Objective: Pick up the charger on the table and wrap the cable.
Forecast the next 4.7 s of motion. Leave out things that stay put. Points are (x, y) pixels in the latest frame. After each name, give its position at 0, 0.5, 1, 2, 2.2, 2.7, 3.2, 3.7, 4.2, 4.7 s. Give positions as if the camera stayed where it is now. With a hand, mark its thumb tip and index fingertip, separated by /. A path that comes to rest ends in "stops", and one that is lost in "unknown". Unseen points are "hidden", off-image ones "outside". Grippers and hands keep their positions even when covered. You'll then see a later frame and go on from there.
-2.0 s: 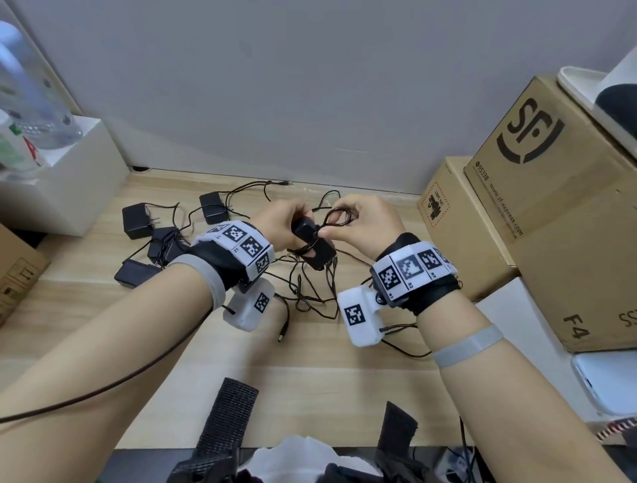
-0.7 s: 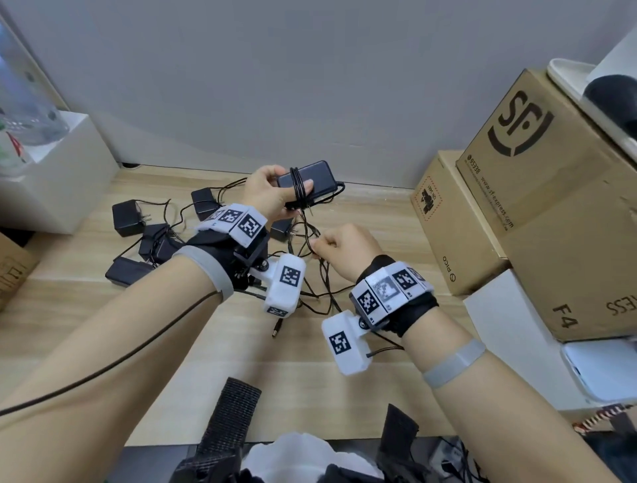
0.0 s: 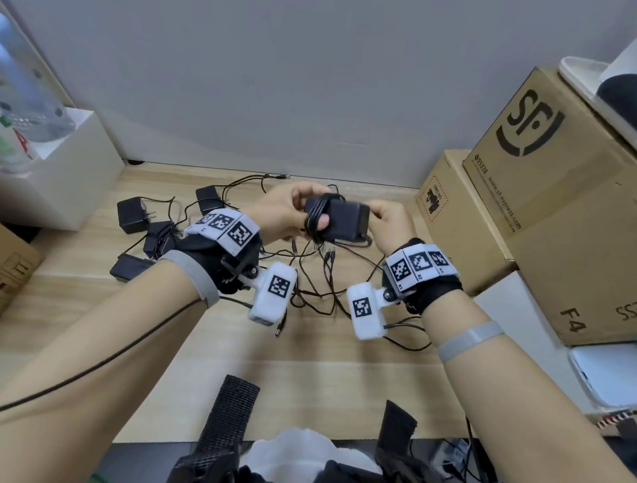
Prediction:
black charger with cable: (336, 219) (327, 193) (316, 212) (333, 223) (336, 221) (329, 213) (329, 209) (334, 209) (334, 218) (342, 225)
left hand: (334, 233)/(337, 203) (328, 199)/(319, 179) (324, 216)/(316, 191) (320, 222)/(333, 200) (322, 221)/(334, 199) (321, 210)/(319, 197) (324, 207)/(322, 191) (327, 204)/(330, 188) (319, 204)/(318, 198) (318, 195)/(321, 192)
right hand: (356, 209)/(347, 216) (317, 231)/(317, 247) (336, 214)/(328, 214) (340, 203)/(340, 204) (344, 200)/(343, 202) (339, 200)/(346, 203) (342, 199)/(343, 200) (345, 205)/(358, 193) (340, 189)/(345, 190) (340, 190)/(335, 200)

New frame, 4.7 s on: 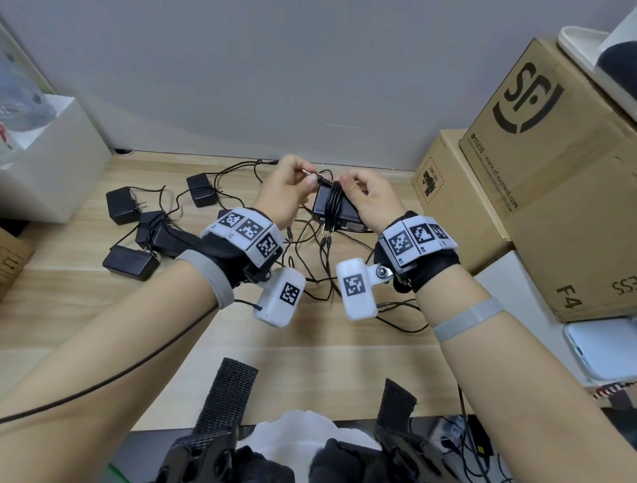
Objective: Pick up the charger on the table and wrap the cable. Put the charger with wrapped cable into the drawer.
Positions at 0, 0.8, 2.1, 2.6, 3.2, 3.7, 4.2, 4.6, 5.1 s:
black charger with cable: (336, 207) (300, 238) outside outside outside hidden hidden hidden hidden
black charger with cable: hidden hidden hidden hidden hidden (283, 206) (283, 206) (286, 203) (290, 192)
left hand: (311, 178)/(314, 174) (287, 194)/(282, 185) outside outside outside (163, 311)/(167, 302) (272, 209)/(274, 199) (296, 213)/(286, 202) (301, 205)/(288, 179)
right hand: (334, 172)/(329, 183) (293, 214)/(300, 202) outside outside outside (197, 296)/(185, 296) (293, 216)/(288, 207) (296, 202)/(298, 194) (302, 189)/(304, 178)

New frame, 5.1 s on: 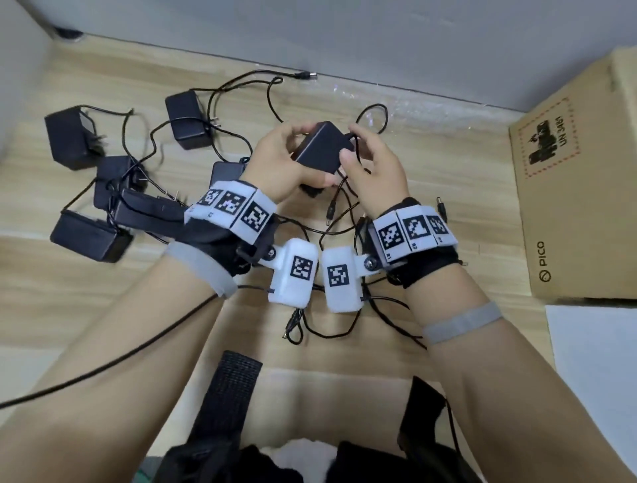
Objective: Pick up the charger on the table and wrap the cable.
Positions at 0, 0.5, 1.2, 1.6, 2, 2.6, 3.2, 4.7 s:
black charger with cable: (322, 151) (339, 168) (335, 214) (342, 222) (328, 246) (338, 274) (346, 212) (352, 239)
left hand: (338, 185)/(321, 130) (347, 166)/(343, 126) (346, 239)/(343, 183) (345, 246)/(349, 194) (332, 263)/(323, 217) (336, 402)/(355, 250) (353, 235)/(337, 204) (357, 260)/(342, 230)
right hand: (343, 150)/(348, 125) (424, 163)/(390, 173) (342, 254)/(323, 256) (344, 274)/(321, 280) (295, 302)/(306, 350) (399, 232)/(390, 251) (344, 272)/(324, 282) (342, 294)/(329, 315)

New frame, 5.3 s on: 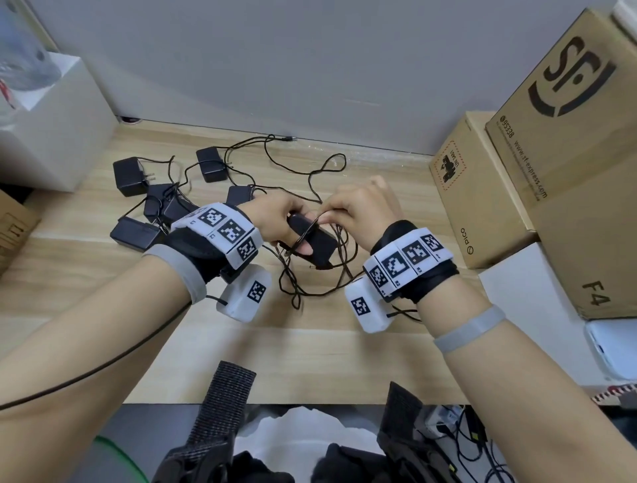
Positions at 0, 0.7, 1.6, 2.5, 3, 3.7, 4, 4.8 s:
black charger with cable: (313, 239) (324, 186) (324, 230) (322, 190) (316, 194) (327, 196) (329, 193) (323, 198)
left hand: (312, 252)/(314, 225) (328, 187)/(326, 186) (328, 237)/(333, 216) (323, 196)/(322, 179) (322, 200)/(316, 171) (319, 200)/(328, 169) (324, 195)/(318, 174) (321, 189)/(325, 174)
right hand: (315, 210)/(314, 210) (319, 231)/(314, 241) (325, 200)/(336, 219) (317, 229)/(307, 236) (322, 227)/(321, 221) (338, 192)/(352, 183) (338, 189)/(338, 190) (336, 195)/(328, 186)

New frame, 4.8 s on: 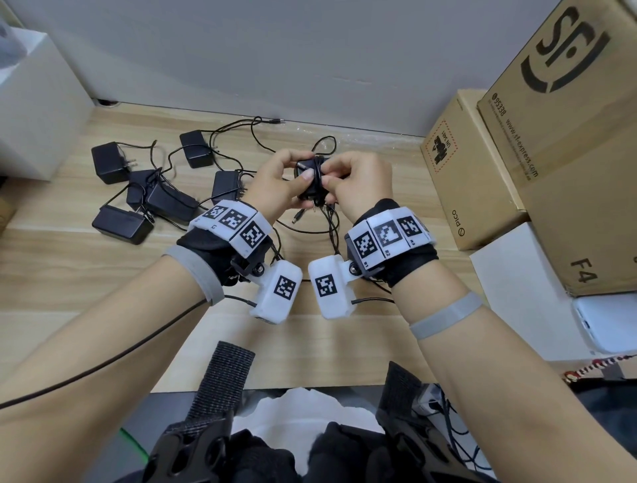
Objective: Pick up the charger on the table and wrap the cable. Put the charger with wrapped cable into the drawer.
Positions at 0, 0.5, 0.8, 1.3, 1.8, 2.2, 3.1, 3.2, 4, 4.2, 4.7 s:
black charger with cable: (312, 180) (323, 192) (329, 203) (327, 219) (306, 234) (218, 296) (64, 481) (57, 482) outside hidden hidden
left hand: (310, 171)/(313, 156) (309, 172)/(313, 164) (322, 181)/(319, 172) (328, 184)/(325, 178) (306, 221)/(296, 209) (221, 303)/(216, 279) outside outside outside outside (208, 213)/(209, 195)
right hand: (325, 177)/(317, 168) (310, 159)/(322, 149) (307, 182)/(309, 169) (309, 223)/(306, 208) (303, 223)/(298, 205) (214, 288)/(211, 282) (61, 473)/(68, 459) (57, 472)/(64, 459) outside (19, 453)/(11, 459) (230, 204)/(223, 201)

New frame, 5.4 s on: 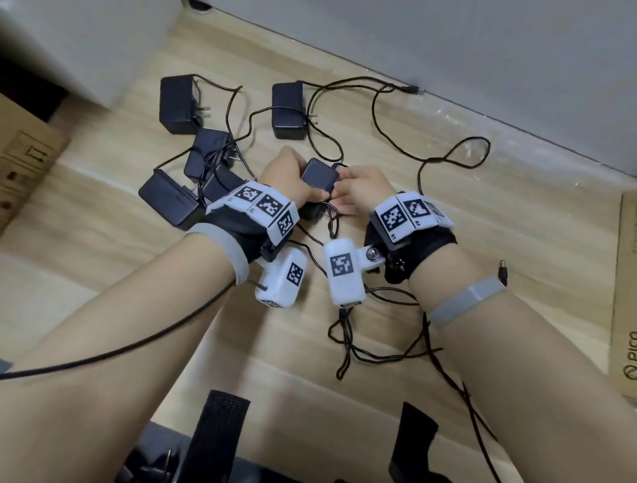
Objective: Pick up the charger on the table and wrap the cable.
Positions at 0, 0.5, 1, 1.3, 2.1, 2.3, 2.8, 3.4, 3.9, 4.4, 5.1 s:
black charger with cable: (317, 182) (367, 142) (413, 144) (412, 173) (397, 283) (418, 276) (452, 157) (399, 194) (399, 285) (421, 263) (460, 187)
left hand: (328, 192)/(306, 168) (386, 173)/(377, 107) (436, 105)/(447, 98) (455, 189)/(437, 113) (390, 293)/(425, 237) (412, 313)/(452, 238) (471, 177)/(466, 129) (409, 209)/(406, 152) (395, 331)/(458, 271) (463, 356)/(503, 256) (469, 181)/(497, 136)
right hand: (335, 188)/(330, 173) (418, 150)/(447, 124) (468, 177)/(442, 143) (429, 232)/(406, 204) (443, 237)/(475, 255) (512, 196)/(534, 221) (423, 231)/(391, 237) (393, 263)/(375, 265) (487, 232)/(463, 260) (475, 268)/(455, 198) (403, 271)/(381, 296)

